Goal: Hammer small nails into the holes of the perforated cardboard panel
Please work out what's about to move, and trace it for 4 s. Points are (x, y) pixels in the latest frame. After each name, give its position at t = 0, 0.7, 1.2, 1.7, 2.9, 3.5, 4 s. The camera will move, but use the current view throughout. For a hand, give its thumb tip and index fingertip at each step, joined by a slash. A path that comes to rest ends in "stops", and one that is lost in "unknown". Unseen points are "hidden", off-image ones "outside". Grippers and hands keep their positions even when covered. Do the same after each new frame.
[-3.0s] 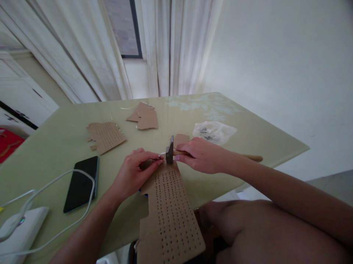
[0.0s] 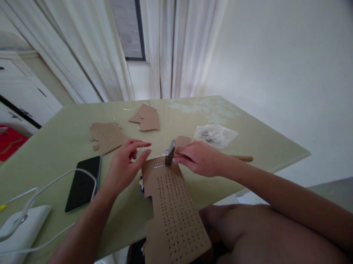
hammer with wooden handle: (170, 154) (174, 154) (174, 155) (176, 156) (176, 156) (174, 156) (176, 140)
small metal nail: hidden hidden (130, 151) (144, 140) (167, 162) stops
left hand: (149, 150)/(149, 145) (128, 152)/(127, 154) (126, 153)/(128, 154) (142, 144)/(144, 140) (165, 162)/(165, 161) (166, 165)/(169, 164) (167, 164)/(169, 167)
right hand: (174, 159)/(179, 161) (178, 160)/(185, 163) (179, 161)/(184, 165) (182, 161)/(187, 166) (181, 162)/(185, 166) (179, 162)/(184, 167) (179, 148)/(182, 153)

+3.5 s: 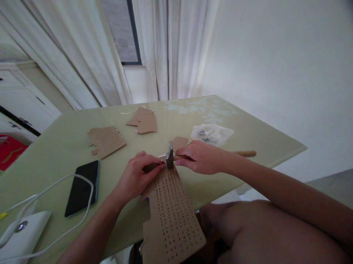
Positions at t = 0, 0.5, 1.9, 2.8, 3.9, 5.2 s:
hammer with wooden handle: (170, 157) (171, 141) (164, 146) (167, 146) (173, 153) (175, 156)
small metal nail: hidden hidden hidden hidden (135, 155) (165, 161)
left hand: (162, 166)/(165, 165) (164, 165)/(165, 168) (163, 166)/(166, 167) (168, 171)/(165, 161) (133, 155)/(133, 156) (165, 161)/(164, 160)
right hand: (175, 162)/(180, 167) (174, 149)/(177, 153) (169, 153)/(175, 155) (169, 156)/(170, 157) (178, 159)/(186, 163) (179, 161)/(183, 164)

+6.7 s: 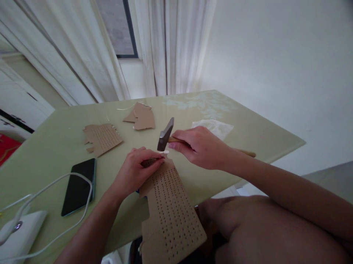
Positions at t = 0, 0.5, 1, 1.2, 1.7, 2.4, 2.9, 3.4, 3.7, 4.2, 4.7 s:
hammer with wooden handle: (166, 136) (167, 138) (166, 146) (168, 143) (166, 152) (172, 150) stops
left hand: (162, 160)/(164, 160) (163, 160)/(165, 161) (165, 162)/(167, 164) (170, 170)/(167, 160) (170, 170)/(167, 158) (159, 155)/(159, 149) (133, 148)/(132, 151) (135, 152)/(136, 154) (135, 153)/(136, 155) (135, 152)/(137, 156) (134, 147)/(135, 149)
right hand: (169, 144)/(175, 149) (170, 147)/(175, 151) (171, 152)/(177, 155) (171, 152)/(174, 154) (171, 157)/(178, 160) (176, 156)/(183, 158) stops

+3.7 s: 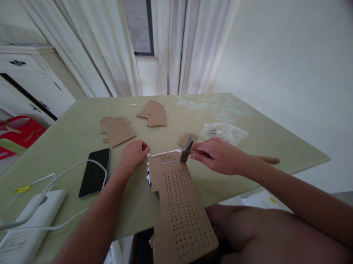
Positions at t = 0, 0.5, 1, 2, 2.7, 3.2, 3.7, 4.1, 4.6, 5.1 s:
small metal nail: hidden hidden (146, 143) (169, 148) (170, 149) (178, 154) (176, 155) (177, 157) stops
left hand: (146, 148)/(146, 150) (146, 148)/(146, 151) (146, 142)/(146, 144) (165, 144)/(165, 145) (168, 147)/(170, 148) (179, 151)/(180, 153) (174, 150)/(174, 152) (175, 153)/(177, 154) stops

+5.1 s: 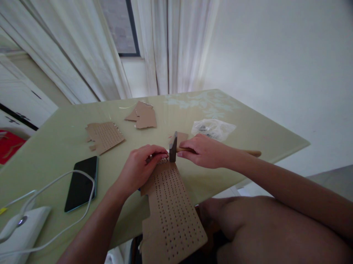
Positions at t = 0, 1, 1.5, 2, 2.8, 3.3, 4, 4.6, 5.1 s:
hammer with wooden handle: (173, 148) (173, 147) (172, 136) (173, 135) (171, 148) (169, 148) (170, 150) (157, 153) (164, 133)
left hand: (163, 154)/(167, 154) (167, 156)/(169, 156) (168, 158)/(169, 157) (168, 158)/(169, 158) (171, 163)/(169, 154) (175, 168)/(170, 147) (149, 149)/(151, 146) (151, 154)/(155, 150) (151, 153)/(154, 149)
right hand: (178, 154)/(185, 158) (179, 151)/(184, 156) (175, 145)/(182, 150) (175, 145)/(178, 148) (176, 152)/(182, 156) (174, 154)/(179, 157) (173, 155)/(180, 159) (162, 157)/(168, 158) (166, 141)/(168, 144)

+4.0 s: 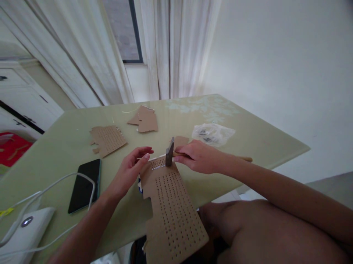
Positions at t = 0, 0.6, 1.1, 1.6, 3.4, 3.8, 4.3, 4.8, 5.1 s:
hammer with wooden handle: (170, 153) (158, 156) (165, 137) (180, 141) (175, 141) stops
long perforated cardboard panel: (173, 206) (173, 210) (174, 205) (171, 202) (165, 196) (164, 198) (162, 200) (166, 200) (170, 189)
right hand: (173, 158)/(180, 163) (162, 161)/(169, 162) (166, 145)/(168, 147) (183, 144)/(184, 142) (154, 160)/(153, 158) (151, 164)/(154, 166) (148, 168)/(156, 170) (149, 169)/(156, 169) (159, 151)/(172, 158)

